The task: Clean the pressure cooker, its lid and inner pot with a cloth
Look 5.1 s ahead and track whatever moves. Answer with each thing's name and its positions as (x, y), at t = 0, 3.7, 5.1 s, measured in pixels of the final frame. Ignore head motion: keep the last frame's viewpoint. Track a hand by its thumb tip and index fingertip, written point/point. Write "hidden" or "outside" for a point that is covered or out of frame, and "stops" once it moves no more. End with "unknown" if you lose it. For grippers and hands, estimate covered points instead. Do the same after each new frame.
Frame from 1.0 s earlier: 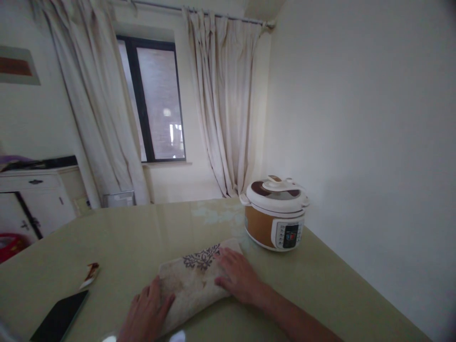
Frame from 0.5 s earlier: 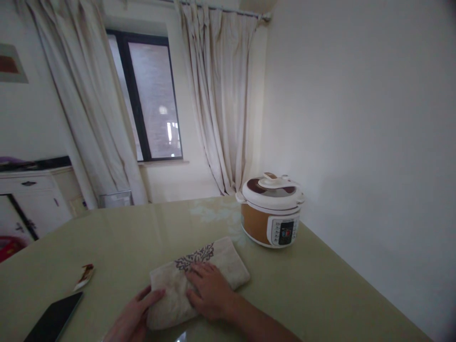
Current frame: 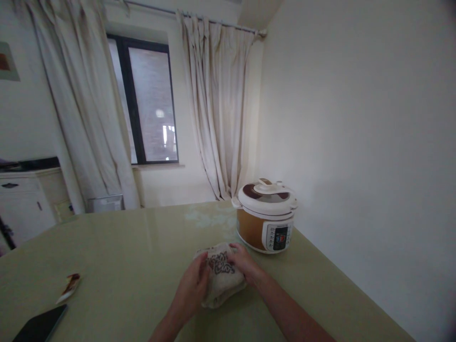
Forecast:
beige patterned cloth: (220, 274) hidden (227, 259)
white and gold pressure cooker body: (264, 226) (263, 230) (157, 252)
white and brown pressure cooker lid: (266, 195) (264, 197) (154, 217)
left hand: (212, 264)/(210, 252) (252, 230)/(233, 214) (114, 256)/(98, 244)

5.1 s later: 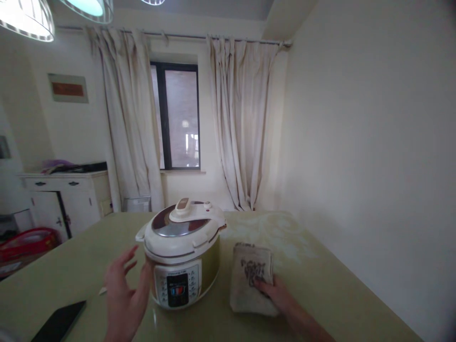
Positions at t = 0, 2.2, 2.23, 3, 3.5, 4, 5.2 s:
beige patterned cloth: (252, 278) (338, 275) (342, 275) (234, 269) (269, 267) (262, 261) (275, 304)
white and brown pressure cooker lid: (182, 224) (286, 299) (284, 302) (260, 313) (268, 318) (266, 314) (259, 303)
left hand: (149, 259)/(136, 245) (294, 298)/(295, 274) (290, 298)/(292, 275) (279, 336)/(279, 311) outside/(285, 322) outside/(279, 318) (257, 307)/(259, 285)
right hand: (253, 276)/(252, 273) (323, 287)/(320, 266) (325, 285)/(323, 266) (243, 276)/(236, 276) (281, 267)/(267, 262) (265, 260)/(258, 264) (281, 331)/(272, 298)

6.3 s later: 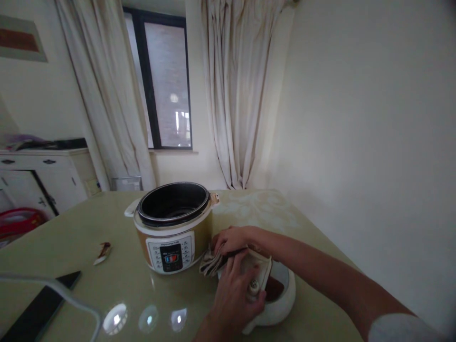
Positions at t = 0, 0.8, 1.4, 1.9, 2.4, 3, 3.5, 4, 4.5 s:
beige patterned cloth: (214, 259) (287, 281) (241, 238) (221, 271) (239, 234) (245, 260) (249, 247) (244, 243) (229, 260)
white and brown pressure cooker lid: (258, 285) (257, 271) (256, 277) (256, 275) (261, 266) (259, 264) (262, 260) stops
left hand: (256, 293)/(259, 271) (268, 298)/(256, 257) (244, 235)/(241, 229) (228, 268)/(227, 261) (239, 233)/(238, 233) (248, 282)/(258, 264) (254, 261)/(259, 251) (249, 244)/(249, 233) (236, 270)/(242, 251)
right hand: (221, 253)/(216, 257) (295, 283)/(286, 262) (247, 242)/(248, 238) (245, 243)/(248, 239) (255, 237)/(258, 234) (249, 238)/(252, 233) (257, 228)/(254, 231) (257, 230)/(257, 230) (252, 236)/(252, 236)

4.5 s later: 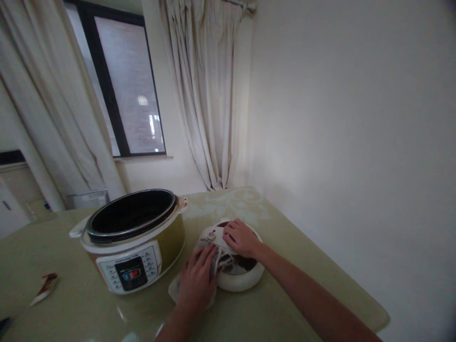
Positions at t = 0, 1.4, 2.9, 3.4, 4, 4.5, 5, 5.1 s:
beige patterned cloth: (203, 261) (210, 251) hidden (217, 280) (209, 247) (209, 249) (206, 266) (206, 273)
left hand: (210, 269)/(216, 250) (216, 255)/(217, 238) unknown
right hand: (224, 233)/(225, 233) (219, 234)/(222, 224) (217, 228)/(225, 223) (218, 231)/(224, 226) (225, 237)/(229, 230) (230, 232)/(230, 232) (229, 227)/(230, 228) (228, 227)/(229, 228)

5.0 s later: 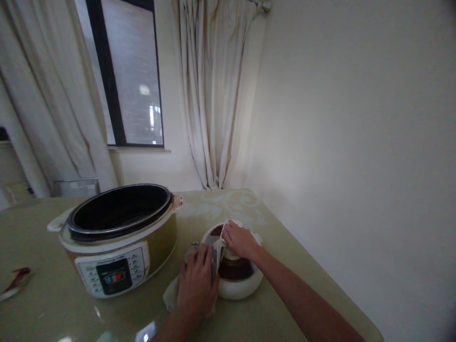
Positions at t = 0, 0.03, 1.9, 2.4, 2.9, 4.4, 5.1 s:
beige patterned cloth: (196, 271) (196, 278) (191, 286) (190, 257) (193, 268) (200, 258) (194, 289)
white and brown pressure cooker lid: (232, 259) (232, 260) (219, 254) (223, 260) (235, 274) (231, 271) (221, 263)
left hand: (210, 270)/(212, 247) (212, 277)/(215, 252) (195, 296)/(210, 273) (199, 245)/(200, 240) (204, 260)/(207, 248) (209, 256)/(214, 246) (204, 292)/(217, 267)
right hand: (224, 231)/(225, 232) (223, 231)/(224, 232) (210, 229)/(216, 224) (212, 236)/(216, 228) (223, 249)/(226, 241) (223, 238)/(225, 237) (212, 249)/(210, 234)

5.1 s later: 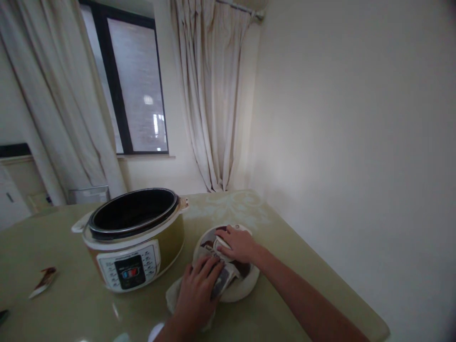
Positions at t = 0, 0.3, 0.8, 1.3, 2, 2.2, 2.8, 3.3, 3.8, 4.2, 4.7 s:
beige patterned cloth: (203, 285) (195, 269) (223, 279) (213, 274) (230, 280) (208, 278) (227, 278) (198, 273) (226, 284) (201, 281) (222, 279)
left hand: (212, 288)/(224, 264) (205, 264)/(209, 247) (243, 287)/(246, 262) (225, 278)/(229, 258) (261, 295)/(258, 268) (219, 278)/(224, 257) (268, 290)/(264, 264) (205, 269)/(212, 253) (256, 298)/(255, 271) (209, 287)/(219, 263) (238, 292)/(241, 265)
right hand: (218, 247)/(216, 233) (217, 232)/(220, 226) (213, 237)/(212, 235) (215, 237)/(211, 236) (215, 239)/(209, 232) (215, 238)/(209, 232) (215, 236)/(209, 232) (216, 237)/(209, 231) (215, 238)/(210, 229) (219, 236)/(223, 236) (218, 230)/(221, 229)

